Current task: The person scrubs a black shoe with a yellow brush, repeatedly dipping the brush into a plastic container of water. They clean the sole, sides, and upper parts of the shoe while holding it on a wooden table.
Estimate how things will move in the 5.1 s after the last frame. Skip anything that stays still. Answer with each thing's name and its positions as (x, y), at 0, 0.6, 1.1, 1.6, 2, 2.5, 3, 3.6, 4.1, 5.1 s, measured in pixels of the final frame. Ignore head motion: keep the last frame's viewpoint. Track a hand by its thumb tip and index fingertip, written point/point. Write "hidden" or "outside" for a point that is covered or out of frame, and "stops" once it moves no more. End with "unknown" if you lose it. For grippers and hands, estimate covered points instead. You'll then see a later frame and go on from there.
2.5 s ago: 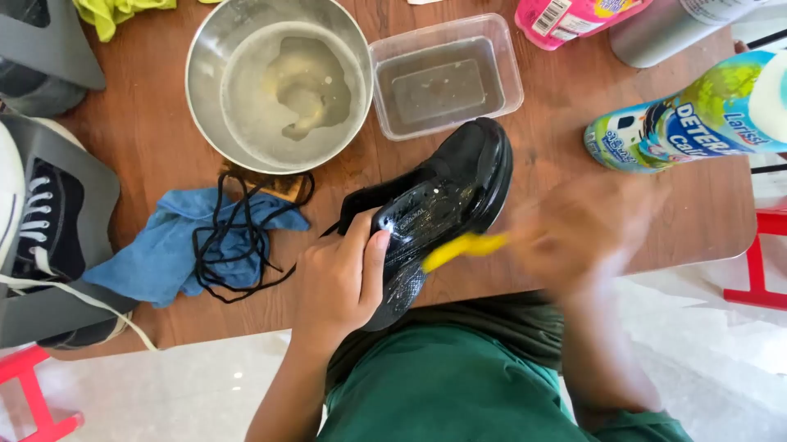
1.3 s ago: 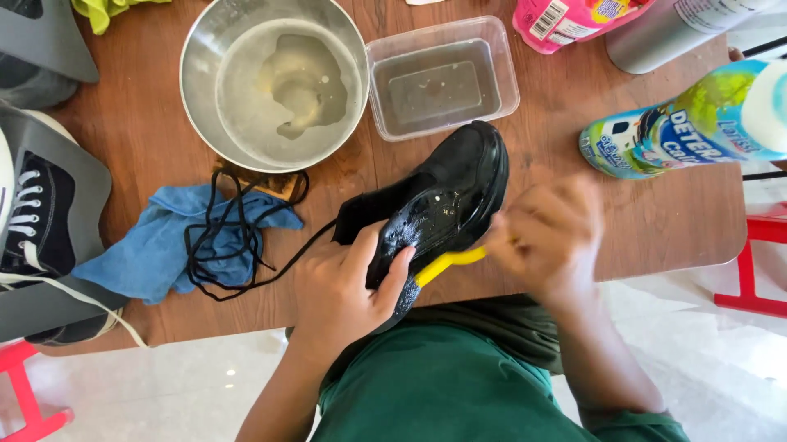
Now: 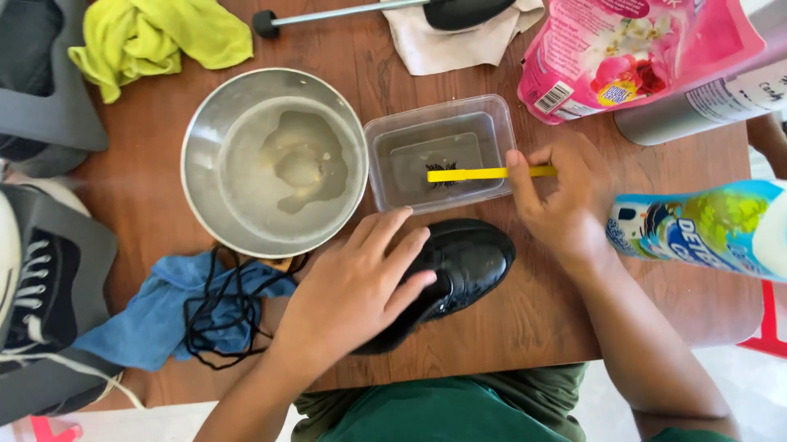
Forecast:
black shoe: (424, 277) (422, 272) (426, 271) (426, 270) (408, 279) (401, 300) (394, 302) (397, 301) (401, 297) (378, 326)
yellow brush: (492, 173) (484, 171) (487, 177) (491, 185) (478, 209) (454, 241) (462, 264) (496, 298) (509, 294) (476, 351)
left hand: (433, 274)/(418, 234) (429, 283)/(414, 242) (428, 284)/(415, 242) (426, 276)/(414, 240) (363, 293)/(367, 293) (367, 314)/(381, 288) (439, 337)/(397, 324) (414, 320)/(374, 348) (413, 314)/(382, 341) (394, 350)/(373, 372)
right hand: (516, 149)/(533, 170) (501, 149)/(520, 170) (521, 155)/(526, 167) (517, 166)/(525, 180) (505, 205)/(513, 207) (478, 233)/(478, 241) (481, 243)/(483, 260) (517, 257)/(544, 286) (537, 251)/(561, 289) (492, 319)/(510, 338)

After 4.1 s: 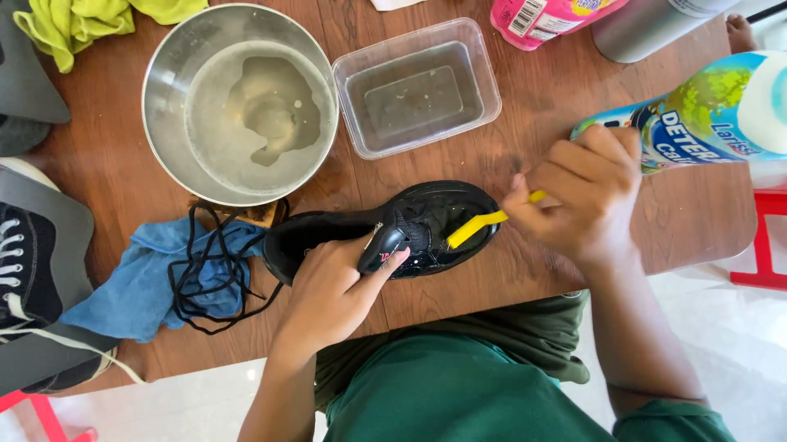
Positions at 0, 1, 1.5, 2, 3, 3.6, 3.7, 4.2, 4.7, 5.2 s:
black shoe: (387, 236) (366, 264) (355, 257) (349, 249) (355, 283) (353, 297) (350, 297) (363, 291) (374, 285) (362, 296)
yellow brush: (496, 217) (469, 282) (479, 232) (467, 259) (438, 285) (395, 321) (436, 264) (381, 336) (418, 243) (396, 282)
left hand: (401, 250)/(372, 282) (384, 284)/(365, 312) (381, 268)/(363, 273) (372, 263)/(361, 272) (362, 339)/(352, 300) (281, 347)/(357, 278) (282, 350)/(356, 281) (293, 350)/(366, 289) (306, 344)/(366, 288) (325, 327)/(373, 286)
right hand: (521, 168)/(548, 204) (481, 248)/(502, 267) (507, 210)/(518, 228) (486, 236)/(511, 253) (477, 225)/(493, 261) (419, 255)/(448, 279) (454, 226)/(480, 244) (400, 277)/(419, 306) (429, 214)/(430, 243) (409, 238)/(415, 274)

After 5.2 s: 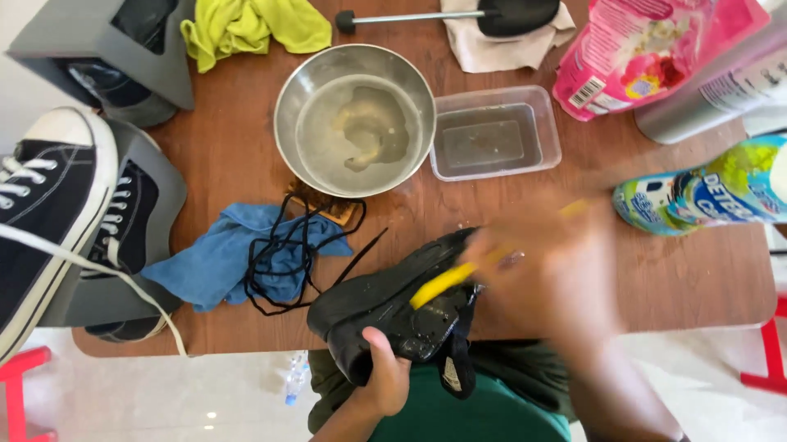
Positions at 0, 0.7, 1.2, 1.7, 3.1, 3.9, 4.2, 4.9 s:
black shoe: (400, 307) (402, 293) (414, 298) (411, 276) (415, 225) (460, 268) stops
yellow brush: (480, 263) (502, 270) (564, 249) (524, 257) (511, 254) (556, 267) (577, 259) (547, 285)
left hand: (364, 327)/(408, 302) (421, 339)/(431, 323) (454, 339)/(443, 345) (428, 307)/(413, 278) (429, 328)/(398, 290) (418, 272)/(403, 259) (415, 269)/(402, 254) (402, 277)/(405, 267)
right hand: (497, 227)/(499, 257) (528, 234)/(529, 264) (587, 219)/(607, 259) (548, 224)/(559, 242) (505, 254)/(514, 256) (593, 248)/(605, 283) (616, 243)/(619, 271) (586, 256)/(579, 287)

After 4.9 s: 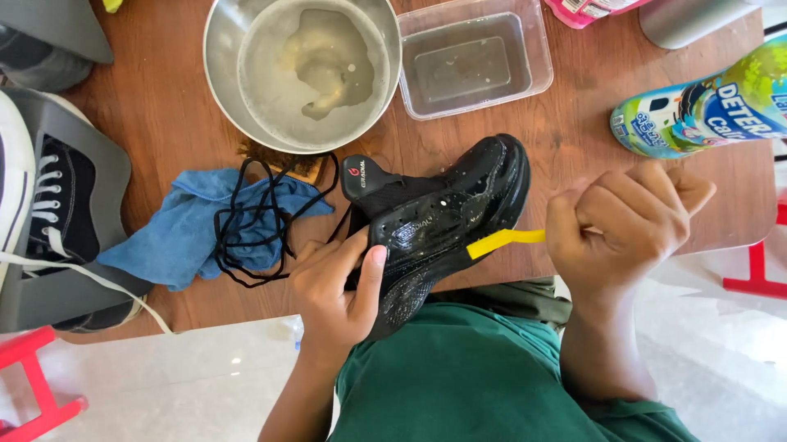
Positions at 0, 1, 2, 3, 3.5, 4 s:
black shoe: (437, 227) (438, 230) (438, 226) (412, 271) (452, 283) (460, 244)
yellow brush: (535, 236) (523, 221) (477, 264) (505, 407) (572, 356) (607, 250)
left hand: (375, 249)/(379, 235) (408, 274)/(400, 258) (390, 286)/(387, 256) outside/(423, 331) outside (445, 312)/(401, 235)
right hand: (576, 200)/(569, 235) (555, 165)/(569, 209) (478, 208)/(509, 252) (470, 411)/(535, 293) (528, 351)/(550, 245) (566, 252)/(590, 199)

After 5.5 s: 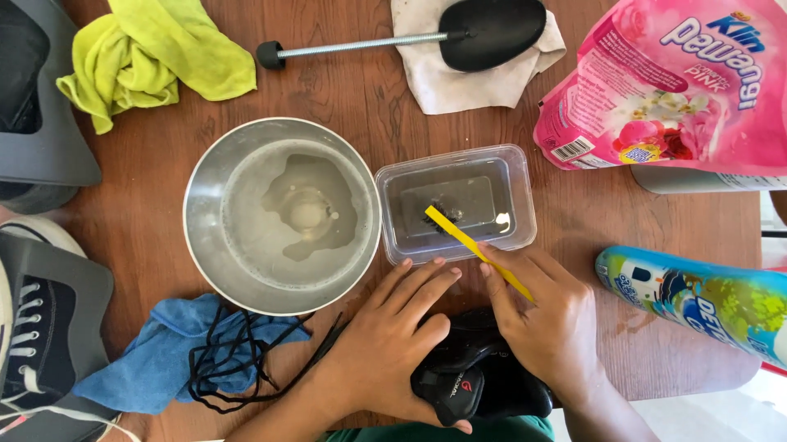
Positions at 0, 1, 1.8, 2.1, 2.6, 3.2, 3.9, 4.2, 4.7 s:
black shoe: (467, 368) (468, 363) (447, 388) (440, 368) (446, 377) (438, 362) (431, 355) (428, 359) (433, 372)
yellow brush: (480, 252) (506, 255) (522, 260) (556, 311) (553, 408) (487, 388) (456, 418) (493, 378) (518, 373)
left hand: (468, 435)/(431, 341) (465, 422)/(430, 340) (459, 422)/(482, 421) (465, 427)/(447, 385) (441, 384)/(414, 351) (437, 416)/(409, 294) (421, 385)/(409, 299) (422, 382)/(418, 323) (420, 382)/(412, 347)
right hand: (490, 265)/(482, 246) (515, 278)/(522, 265) (574, 291)/(541, 261) (603, 346)/(575, 317) (586, 411)/(585, 405) (518, 360)/(525, 389) (485, 378)/(501, 430) (533, 359)/(539, 382) (543, 353)/(550, 385)

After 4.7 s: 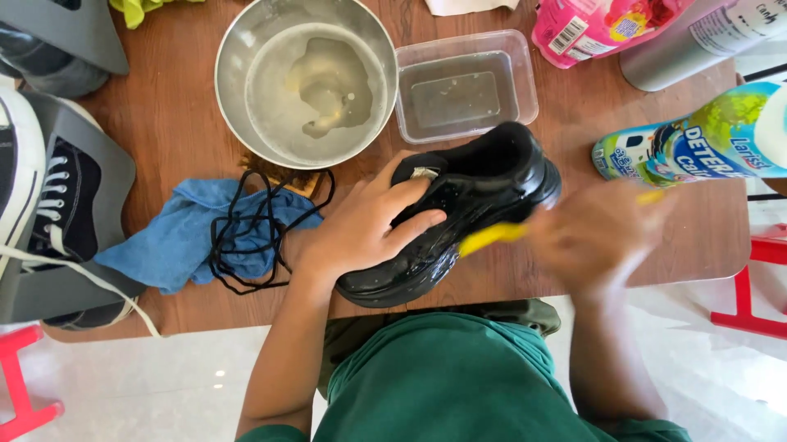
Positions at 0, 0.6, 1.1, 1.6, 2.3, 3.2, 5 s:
black shoe: (451, 212) (455, 221) (454, 225) (455, 229) (456, 236) (480, 243) (439, 230)
yellow brush: (529, 227) (455, 276) (525, 226) (481, 258) (460, 281) (548, 273) (509, 207)
left hand: (441, 213)/(431, 200) (445, 216)/(427, 217) (443, 223)/(434, 219) (444, 220)/(430, 223) (451, 228)/(434, 232) (470, 290)/(462, 265) (454, 282)/(412, 206)
right hand: (552, 202)/(558, 233) (483, 237)/(499, 276) (537, 216)/(572, 233) (513, 238)/(558, 236) (478, 237)/(496, 274) (579, 241)/(575, 270) (558, 178)/(559, 196)

